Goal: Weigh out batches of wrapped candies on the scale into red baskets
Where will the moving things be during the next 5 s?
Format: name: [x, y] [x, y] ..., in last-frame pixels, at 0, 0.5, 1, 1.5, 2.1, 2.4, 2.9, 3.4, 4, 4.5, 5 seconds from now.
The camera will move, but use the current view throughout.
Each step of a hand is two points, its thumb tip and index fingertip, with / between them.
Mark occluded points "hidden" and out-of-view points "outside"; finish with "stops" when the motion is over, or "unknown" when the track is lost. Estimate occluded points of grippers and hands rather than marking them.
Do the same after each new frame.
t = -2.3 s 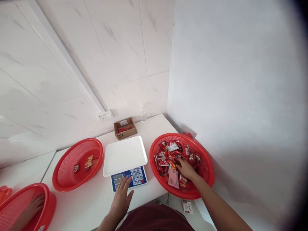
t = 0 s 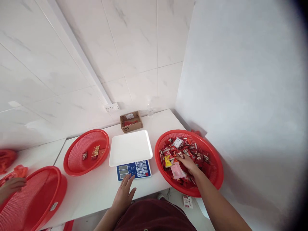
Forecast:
dark red candy packet: hidden hidden hidden [131, 164] [131, 143] stops
red candy packet with gold lettering: hidden hidden hidden [106, 169] [98, 175] [110, 170] [114, 152] stops
red and yellow candy packet: hidden [185, 156] [154, 152] [114, 184] [104, 189] [106, 192] [103, 190] [109, 187] [141, 152] [138, 147] [138, 147]
small red and gold candy: hidden hidden hidden hidden hidden hidden [111, 179] [111, 183] [107, 184] [104, 185] [111, 187]
left hand: [132, 187]/[134, 176] [126, 185]/[129, 175] [116, 179]/[120, 169] [112, 177]/[116, 167] [104, 185]/[111, 172] [103, 187]/[112, 173] [101, 186]/[105, 177] [101, 181]/[105, 180] [98, 181]/[99, 182] [95, 184]/[96, 183] [96, 197]/[99, 188]
right hand: [177, 157]/[176, 155] [187, 148]/[188, 146] [158, 156]/[163, 154] [116, 168]/[120, 167] [106, 169]/[110, 165] [114, 165]/[118, 164] [99, 186]/[107, 177] [108, 186]/[114, 181] [138, 157]/[141, 149] [130, 157]/[130, 148] [107, 181]/[109, 178]

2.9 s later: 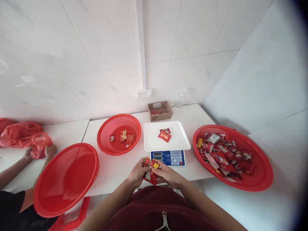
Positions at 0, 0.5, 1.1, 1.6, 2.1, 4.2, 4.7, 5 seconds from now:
red plastic basket: [119, 134] [119, 134] [119, 134] [119, 134] [119, 134] [119, 134] [122, 136] [122, 145]
red plastic basket: [66, 179] [66, 179] [66, 179] [66, 179] [66, 179] [66, 179] [71, 172] [71, 158]
red and yellow candy packet: [154, 171] [158, 169] [178, 141] [174, 136] stops
small red and gold candy: [146, 162] [145, 167] [140, 167] [136, 167] [145, 169] [167, 144] stops
left hand: [154, 167]/[151, 160] [149, 162]/[148, 163] [143, 162]/[141, 163] [138, 164]/[137, 164] [146, 177]/[144, 169] [107, 148]/[92, 147] [107, 145]/[93, 143] [103, 145]/[97, 139]
right hand: [153, 167]/[151, 160] [158, 168]/[158, 164] [175, 145]/[176, 138] [164, 144]/[163, 136] [152, 163]/[150, 161] [182, 202]/[188, 206] unknown

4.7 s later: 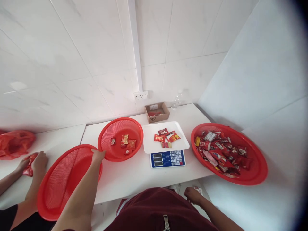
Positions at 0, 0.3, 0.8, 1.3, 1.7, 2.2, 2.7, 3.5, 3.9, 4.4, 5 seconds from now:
red plastic basket: [121, 139] [121, 149] [93, 183] [67, 188] stops
red plastic basket: [69, 181] [68, 165] [100, 134] [113, 137] stops
small red and white candy packet: hidden hidden hidden hidden hidden hidden hidden hidden hidden [216, 149] [151, 167]
left hand: [106, 150]/[91, 149] [102, 150]/[95, 144] [89, 156]/[98, 149] [118, 155]/[121, 150] [142, 164]/[143, 158] [150, 165]/[151, 159] [151, 168]/[152, 163] [150, 171]/[151, 165] [151, 172]/[152, 167] [154, 173]/[155, 168] [149, 162]/[149, 166]

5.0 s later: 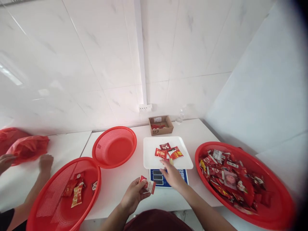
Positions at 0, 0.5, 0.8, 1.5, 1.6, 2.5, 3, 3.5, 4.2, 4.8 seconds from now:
red plastic basket: [115, 147] [115, 147] [115, 147] [113, 147] [113, 147] [123, 153] [123, 152] [123, 151] [121, 145] [121, 145]
dark red candy packet: [165, 146] [165, 146] [165, 146] [165, 146] [165, 146] [161, 144] [130, 146] stops
red candy packet with gold lettering: [161, 153] [159, 153] [154, 146] [122, 158] stops
red and yellow candy packet: [175, 153] [175, 153] [175, 153] [175, 153] [175, 153] [175, 153] [180, 155] [169, 156] [116, 144] [116, 144]
small red and gold candy: [167, 162] [167, 162] [167, 162] [165, 161] [165, 160] [135, 152] [118, 147] [118, 147] hidden hidden
small red and white candy packet: [148, 185] [132, 186] [130, 184] [122, 172] [123, 172] [129, 184] [128, 184] [128, 181] [141, 183] [150, 179]
left hand: [146, 179]/[146, 183] [128, 182]/[126, 179] [126, 180]/[124, 177] [118, 166]/[118, 167] [118, 165]/[118, 166] [126, 172]/[125, 176] [125, 172]/[124, 175] [125, 170]/[124, 173] [138, 169]/[137, 172] [152, 173]/[150, 172]
right hand: [161, 169]/[157, 160] [161, 155]/[157, 151] [154, 144]/[153, 142] [166, 164]/[162, 161] [167, 164]/[163, 160] [158, 145]/[157, 143] [167, 150]/[170, 144] [162, 149]/[162, 150] [137, 177]/[140, 185] [150, 175]/[154, 182]

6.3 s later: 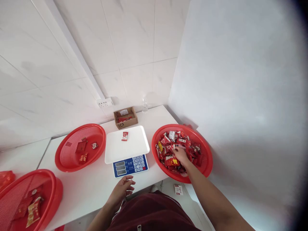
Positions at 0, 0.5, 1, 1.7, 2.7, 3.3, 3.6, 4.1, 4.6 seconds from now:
large red candy packet: [172, 162] [157, 166] [143, 176] [133, 149] stops
red candy packet with white logo: hidden [157, 151] [152, 160] [145, 177] [136, 180] [135, 180] [135, 180] [134, 180] [120, 178]
small red candy: hidden hidden hidden hidden hidden hidden hidden [170, 148] [131, 144]
red dotted candy packet: hidden hidden hidden hidden hidden hidden hidden [174, 151] [139, 140]
left hand: [134, 179]/[133, 177] [149, 172]/[149, 167] [143, 170]/[141, 167] [148, 177]/[148, 174] [139, 181]/[139, 178] [138, 180]/[138, 177] [137, 179]/[137, 178] [137, 179]/[136, 178] [119, 177]/[121, 176]
right hand: [172, 148]/[173, 151] [163, 151]/[161, 153] [157, 162]/[157, 165] [151, 178]/[153, 181] [180, 155]/[178, 151] [173, 157]/[169, 154] [174, 153]/[173, 150] [173, 149]/[175, 147] [137, 139]/[139, 137]

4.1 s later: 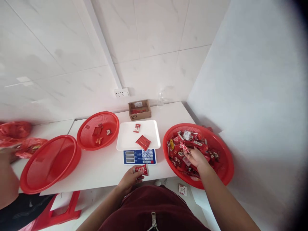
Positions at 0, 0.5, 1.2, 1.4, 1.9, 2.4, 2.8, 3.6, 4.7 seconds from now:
red candy packet with white logo: [141, 170] [128, 165] [129, 139] stops
small red candy: [183, 148] [143, 137] [134, 131] stops
red dotted candy packet: [187, 151] [149, 134] [150, 152] [132, 152] [106, 155] [99, 157] [106, 163] [129, 142] [127, 143]
red candy packet: hidden hidden hidden hidden [113, 160] [107, 162] [112, 166] [109, 165] [117, 179]
left hand: [144, 170]/[144, 168] [128, 164]/[130, 163] [125, 144]/[122, 140] [123, 148]/[129, 150] [113, 153]/[117, 151] [108, 155]/[111, 152] [115, 162]/[119, 154] [110, 162]/[112, 158] [116, 174]/[117, 176]
right hand: [186, 149]/[189, 148] [149, 133]/[151, 131] [154, 153]/[156, 150] [140, 152]/[139, 148] [133, 150]/[130, 144] [136, 145]/[135, 141] [118, 157]/[119, 161] [136, 147]/[134, 144] [116, 173]/[122, 181]

